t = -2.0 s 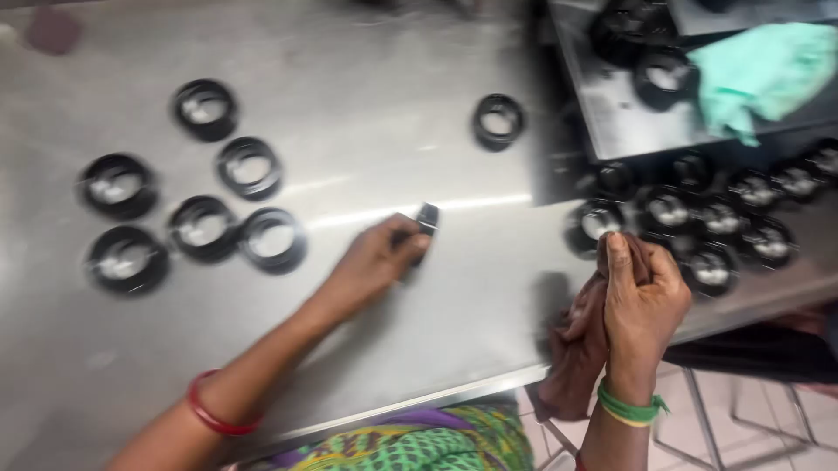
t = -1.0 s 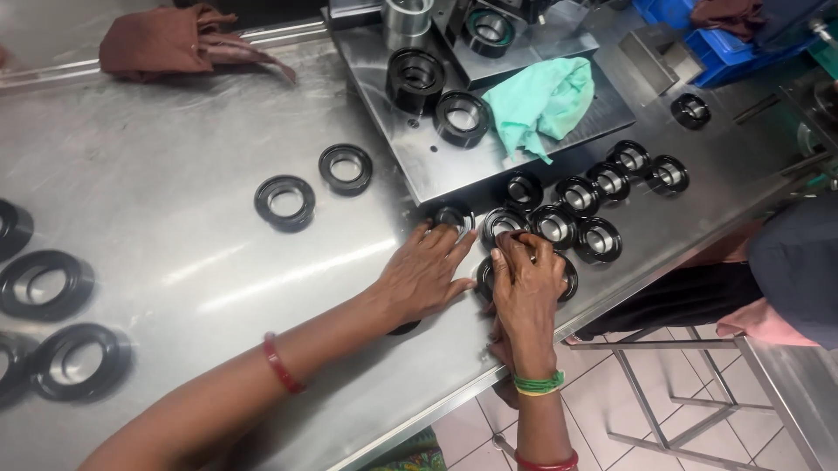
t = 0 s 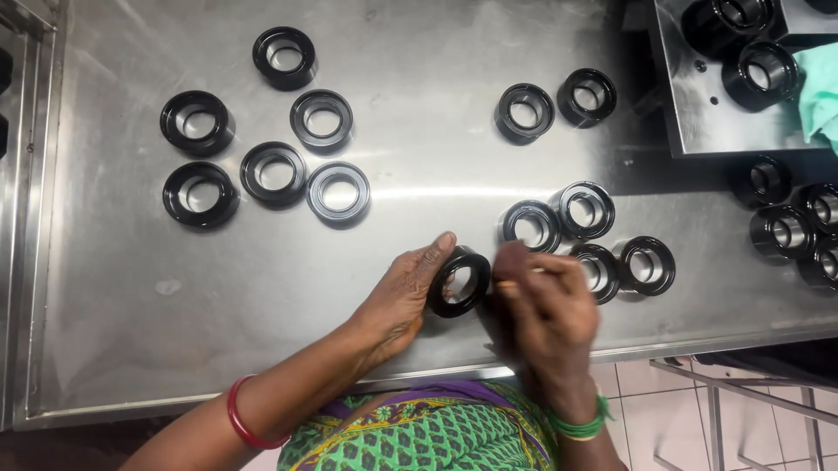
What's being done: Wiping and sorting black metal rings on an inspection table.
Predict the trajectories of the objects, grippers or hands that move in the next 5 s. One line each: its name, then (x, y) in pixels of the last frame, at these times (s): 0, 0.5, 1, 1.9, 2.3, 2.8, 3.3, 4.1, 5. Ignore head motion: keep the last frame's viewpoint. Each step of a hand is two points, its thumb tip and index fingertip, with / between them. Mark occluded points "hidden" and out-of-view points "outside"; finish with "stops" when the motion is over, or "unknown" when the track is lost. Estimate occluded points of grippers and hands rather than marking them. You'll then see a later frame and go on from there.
brown wiping cloth: (511, 294) (567, 317) (592, 325) (497, 318) (491, 345) (524, 299) (605, 307) (815, 368) (485, 339)
black metal ring: (458, 283) (495, 227) (501, 161) stops
black metal ring: (530, 228) (530, 228) (514, 230) (483, 249) (531, 295) (521, 266) (389, 187) (267, 128) (267, 128)
black metal ring: (585, 209) (585, 209) (585, 209) (585, 209) (585, 209) (585, 209) (585, 209) (572, 224) (466, 298)
black metal ring: (338, 194) (338, 194) (338, 194) (338, 194) (338, 194) (338, 194) (307, 187) (216, 169) (216, 169)
left hand: (448, 240)/(465, 275) (506, 245)/(474, 239) (503, 282)/(499, 253) (477, 227)/(481, 250) (521, 235)/(528, 261) (471, 228)/(507, 237) (422, 214)/(409, 168) (553, 266)/(545, 231) (460, 234)/(467, 274)
right hand: (509, 278)/(517, 262) (613, 276)/(594, 270) (669, 301)/(648, 299) (516, 268)/(503, 271) (578, 255)/(542, 289) (544, 271)/(524, 283) (697, 277)/(670, 256) (816, 368)/outside (531, 254)/(495, 275)

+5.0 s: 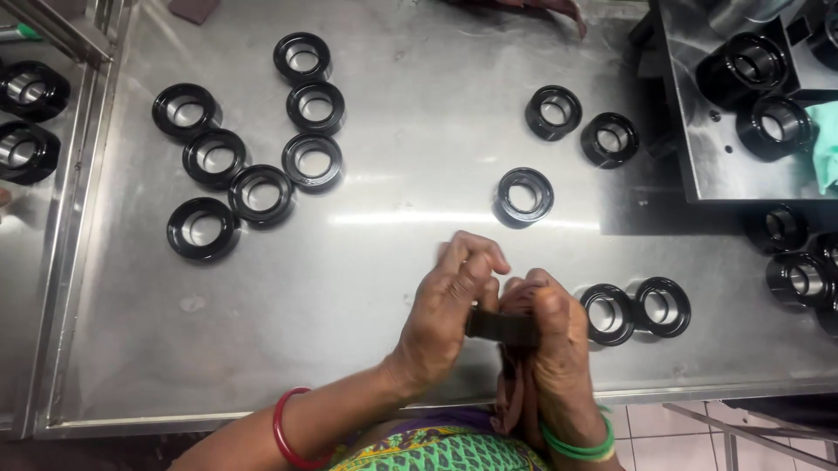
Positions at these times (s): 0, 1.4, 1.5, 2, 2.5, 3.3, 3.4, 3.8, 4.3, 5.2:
brown wiping cloth: (516, 366) (683, 386) (739, 409) (638, 359) (477, 352) (531, 373) (526, 368) (530, 355) (634, 375) (499, 342)
black metal ring: (501, 327) (397, 249) (372, 230) (360, 195) stops
black metal ring: (606, 314) (606, 314) (606, 314) (571, 299) (473, 287) (536, 322) (537, 307) (551, 317) (444, 261) (326, 240)
black metal ring: (661, 306) (661, 306) (661, 306) (661, 306) (661, 306) (661, 306) (661, 306) (661, 306) (661, 306) (476, 325)
left hand: (491, 268)/(495, 304) (415, 268)/(398, 255) (402, 250)/(387, 235) (570, 346)/(546, 315) (445, 255)/(464, 292) (498, 242)/(508, 294) (478, 248)/(504, 275) (517, 256)/(561, 276) (444, 276)/(443, 247) (482, 367)/(508, 263)
right hand: (556, 285)/(521, 305) (697, 370)/(702, 346) (752, 390)/(769, 354) (640, 342)/(652, 324) (473, 355)/(464, 333) (588, 286)/(539, 322) (602, 293)/(549, 306) (513, 353)/(526, 335) (655, 327)/(657, 303) (496, 323)/(479, 294)

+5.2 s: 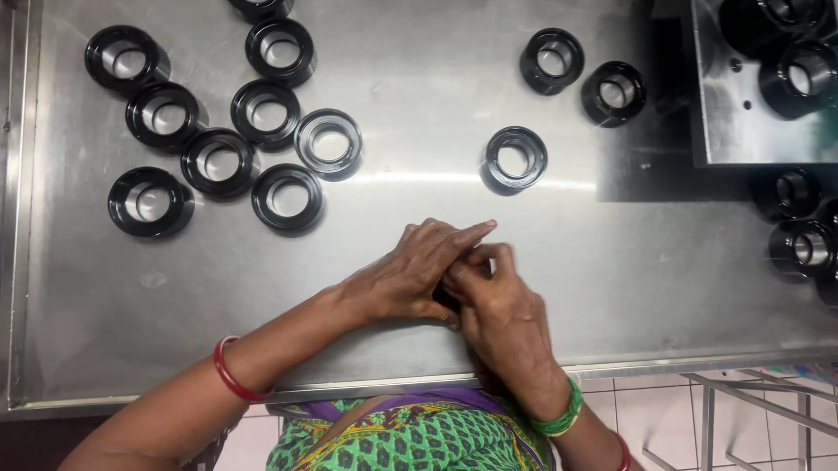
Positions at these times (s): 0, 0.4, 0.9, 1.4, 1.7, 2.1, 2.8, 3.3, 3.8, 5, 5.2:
brown wiping cloth: (474, 307) (467, 320) (578, 326) (465, 319) (498, 350) (457, 334) (655, 333) (826, 299) outside (735, 287) (679, 267)
black metal ring: (452, 288) (460, 273) (461, 261) (491, 261) (512, 309) (457, 300) (420, 156) (346, 45) hidden outside outside
black metal ring: (803, 249) (803, 249) (803, 249) (803, 249) (803, 249) (803, 249) (803, 249) (803, 249) (803, 249) (487, 189) (450, 191)
black metal ring: outside outside outside outside outside outside outside outside outside (621, 227) (598, 229)
black metal ring: outside outside outside outside outside outside outside outside outside (687, 173) (654, 183)
black metal ring: outside outside outside outside outside outside outside outside outside (604, 316) (604, 316)
left hand: (455, 331)/(489, 224) (466, 326)/(486, 221) (466, 308)/(453, 282) (456, 206)/(457, 256) (521, 239)/(508, 249) (459, 222)/(459, 264) (417, 193)/(400, 150) (366, 65)/(325, 41) (466, 163)/(479, 58) (504, 244)/(496, 209) (461, 192)/(444, 202)
right hand: (472, 287)/(456, 256) (478, 315)/(473, 306) (585, 283)/(580, 257) (461, 319)/(465, 312) (518, 261)/(508, 286) (486, 247)/(452, 273) (714, 260)/(720, 256) outside outside (649, 199)/(661, 181) (632, 193)/(649, 199)

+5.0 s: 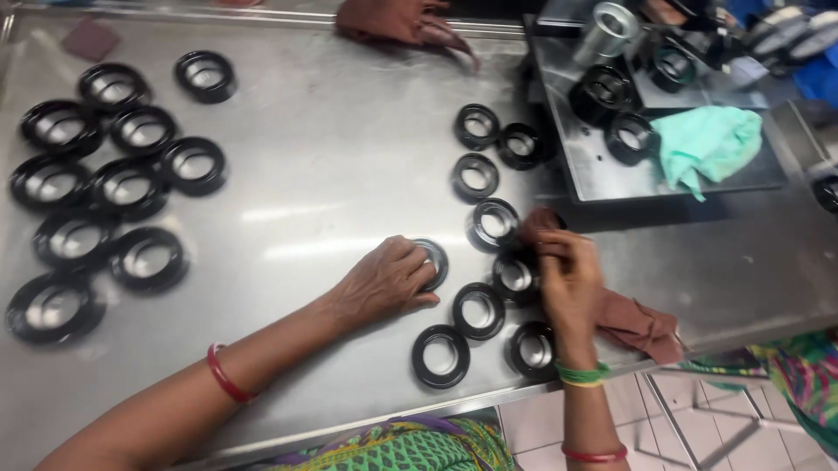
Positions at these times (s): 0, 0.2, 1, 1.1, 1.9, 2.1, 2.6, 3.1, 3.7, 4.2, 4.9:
brown wiping cloth: (622, 311) (574, 301) (490, 309) (499, 318) (390, 379) (410, 363) (382, 380) (368, 378) (407, 360) (434, 331) (424, 312)
black metal ring: (424, 264) (391, 269) (425, 309) (413, 275) (431, 248) (422, 282) (436, 270) (427, 282) (400, 269) (384, 330) (358, 259)
black metal ring: (519, 275) (498, 278) stops
black metal ring: (545, 228) (527, 236) stops
left hand: (439, 307)/(428, 278) (395, 266)/(382, 278) (363, 267)/(398, 293) (361, 273)/(396, 267) (410, 310)/(421, 246) (404, 265)/(421, 267) (395, 296)/(416, 251) (383, 292)/(408, 254) (377, 260)/(402, 230) (369, 275)/(415, 299) (316, 224)/(345, 209)
right hand: (545, 252)/(549, 237) (526, 248)/(540, 252) (439, 278)/(413, 287) (412, 276)/(415, 292) (432, 272)/(412, 258) (402, 315)/(414, 297) (401, 302)/(404, 285) (423, 279)/(389, 281) (402, 268)/(384, 283) (481, 266)/(455, 256) (426, 315)/(413, 288)

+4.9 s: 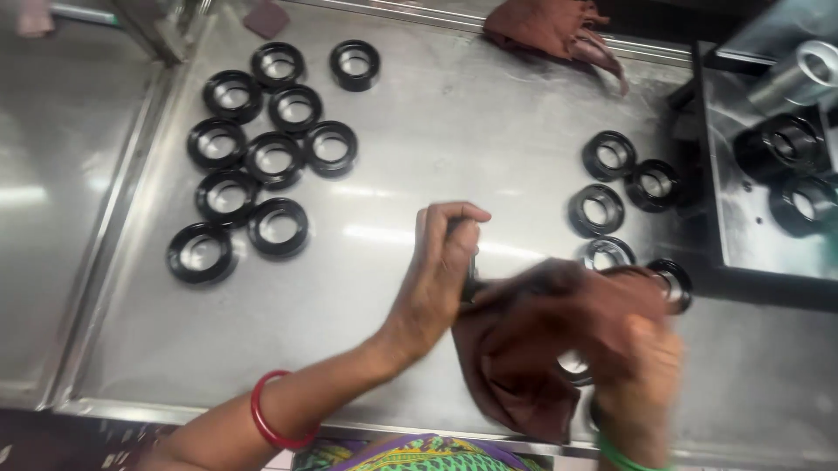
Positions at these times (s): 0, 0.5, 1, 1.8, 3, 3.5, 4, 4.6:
brown wiping cloth: (530, 340) (488, 297) (474, 312) (479, 358) (513, 354) (496, 345) (491, 348) (537, 372)
black metal ring: (466, 268) (505, 365) (532, 363) (524, 308) (538, 278) (533, 286) (528, 297) (383, 240)
left hand: (471, 233)/(489, 222) (531, 418)/(507, 348) (545, 352)/(532, 324) (542, 359)/(522, 296) (523, 279)/(525, 271) (521, 284)/(532, 239) (504, 298)/(509, 275) (386, 274)/(379, 259)
right hand: (534, 345)/(521, 312) (535, 327)/(512, 355) (597, 336)/(552, 303) (562, 269)/(521, 294) (558, 314)/(569, 284) (537, 305)/(569, 288) (538, 306)/(565, 292) (588, 356)/(572, 353)

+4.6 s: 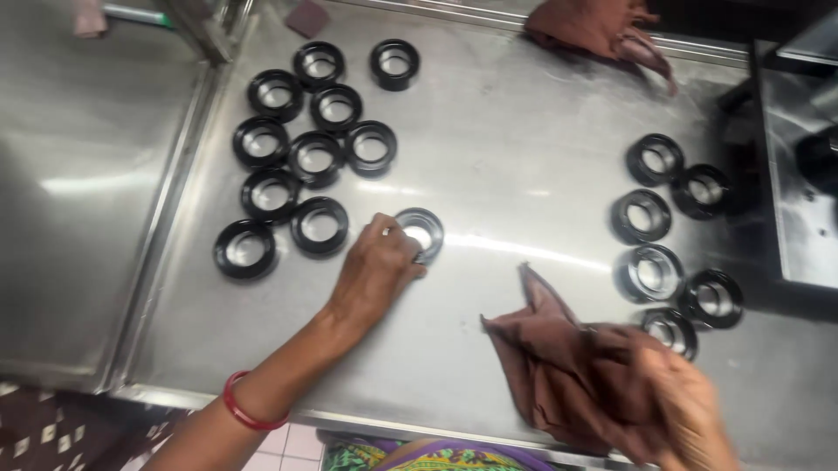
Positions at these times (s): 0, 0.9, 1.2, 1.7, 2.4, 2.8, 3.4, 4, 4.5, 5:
brown wiping cloth: (576, 373) (648, 421) (671, 461) (651, 353) (599, 271) (646, 333) (647, 309) (542, 373) (549, 372) (664, 286)
black metal ring: (640, 216) (640, 216) (640, 218) (593, 317) (588, 334) (594, 348) (581, 305) (575, 327) (575, 325) (552, 283)
black metal ring: (416, 235) (388, 211) stops
left hand: (420, 269)/(412, 255) (675, 360)/(682, 343) (608, 235)/(623, 222) (604, 272)/(602, 293) (602, 354)/(599, 292) (581, 236)/(565, 285) (563, 198)/(566, 260) (574, 243)/(556, 278) (550, 218)/(550, 278) (525, 193)/(534, 249)
right hand: (633, 359)/(614, 354) (800, 464)/(742, 391) (672, 456)/(668, 379) (640, 362)/(636, 323) (645, 300)/(593, 253) (691, 365)/(585, 294) (702, 330)/(624, 289) (637, 269)/(567, 283) (660, 315)/(586, 280) (610, 337)/(627, 289)

